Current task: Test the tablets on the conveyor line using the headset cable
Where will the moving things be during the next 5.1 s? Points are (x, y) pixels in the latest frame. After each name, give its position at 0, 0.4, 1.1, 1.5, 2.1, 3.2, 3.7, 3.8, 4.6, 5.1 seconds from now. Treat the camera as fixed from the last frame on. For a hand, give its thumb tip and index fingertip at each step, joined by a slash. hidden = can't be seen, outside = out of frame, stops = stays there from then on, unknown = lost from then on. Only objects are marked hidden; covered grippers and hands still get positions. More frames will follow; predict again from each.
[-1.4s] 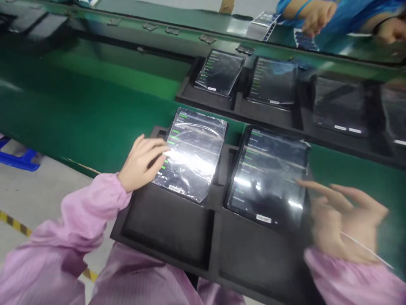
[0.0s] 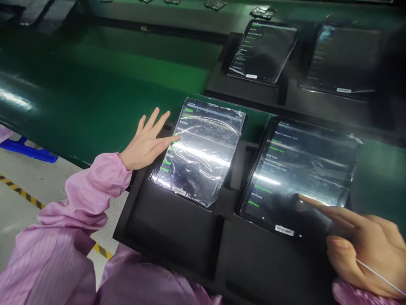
left hand: (170, 143)/(180, 139) (170, 136)/(180, 131) (155, 180)/(173, 172) (168, 161)/(182, 148) (157, 176)/(175, 164) (178, 133)/(183, 127) (168, 153)/(180, 147) (164, 155)/(176, 151) (179, 133)/(187, 127) (172, 135)/(182, 114)
right hand: (325, 234)/(314, 205) (326, 236)/(311, 199) (331, 236)/(311, 202) (333, 232)/(311, 203) (332, 229)/(315, 208) unknown

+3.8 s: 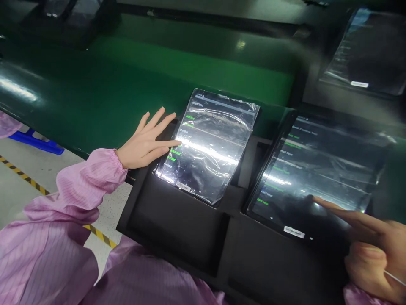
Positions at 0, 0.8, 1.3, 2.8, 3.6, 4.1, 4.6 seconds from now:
left hand: (170, 149)/(182, 145) (186, 126)/(194, 120) (179, 128)/(190, 105) (178, 123)/(183, 106) unknown

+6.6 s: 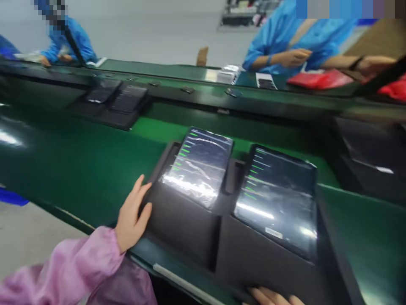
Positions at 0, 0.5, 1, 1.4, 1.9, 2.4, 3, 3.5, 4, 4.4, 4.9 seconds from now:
black foam tray with two tablets: (228, 216) (242, 161) (249, 134) (297, 137) (353, 161) stops
black foam tray with two tablets: (109, 103) (109, 103) (104, 106) (130, 130) (168, 207) (183, 254) stops
left hand: (147, 203)/(150, 185) (158, 137)/(158, 126) (132, 124)/(130, 125) (169, 157)/(165, 162) outside/(255, 294) (125, 205)/(132, 200) (124, 198)/(134, 182) (121, 206)/(126, 210) (123, 212)/(128, 214) (123, 204)/(130, 201) (124, 201)/(132, 192)

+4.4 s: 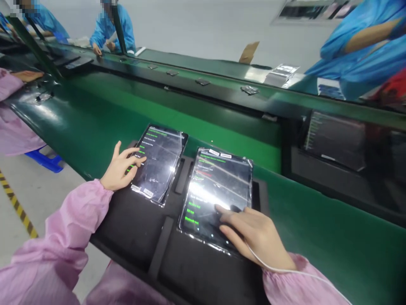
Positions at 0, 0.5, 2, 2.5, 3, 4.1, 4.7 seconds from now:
black foam tray with two tablets: (171, 215) (171, 215) (171, 215) (171, 215) (171, 215) (171, 215) (188, 214)
right hand: (223, 225)/(222, 225) (227, 215)/(224, 212) (223, 222)/(224, 227) unknown

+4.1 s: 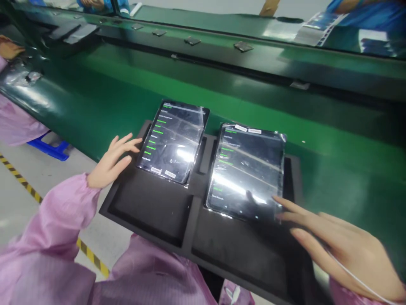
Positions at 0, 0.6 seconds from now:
black foam tray with two tablets: (198, 193) (192, 187)
left hand: (129, 159)/(138, 155) (154, 221)/(170, 207)
right hand: (289, 227)/(276, 220) (372, 251)/(324, 241)

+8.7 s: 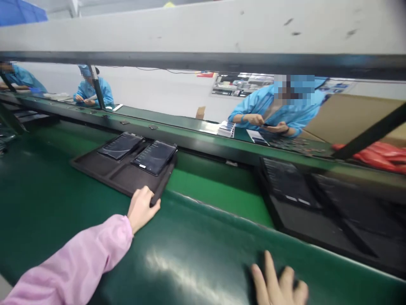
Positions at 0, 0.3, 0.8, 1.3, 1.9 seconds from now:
black foam tray with two tablets: (127, 165) (145, 201) outside outside outside
left hand: (157, 198)/(154, 201) (224, 289)/(217, 289) unknown

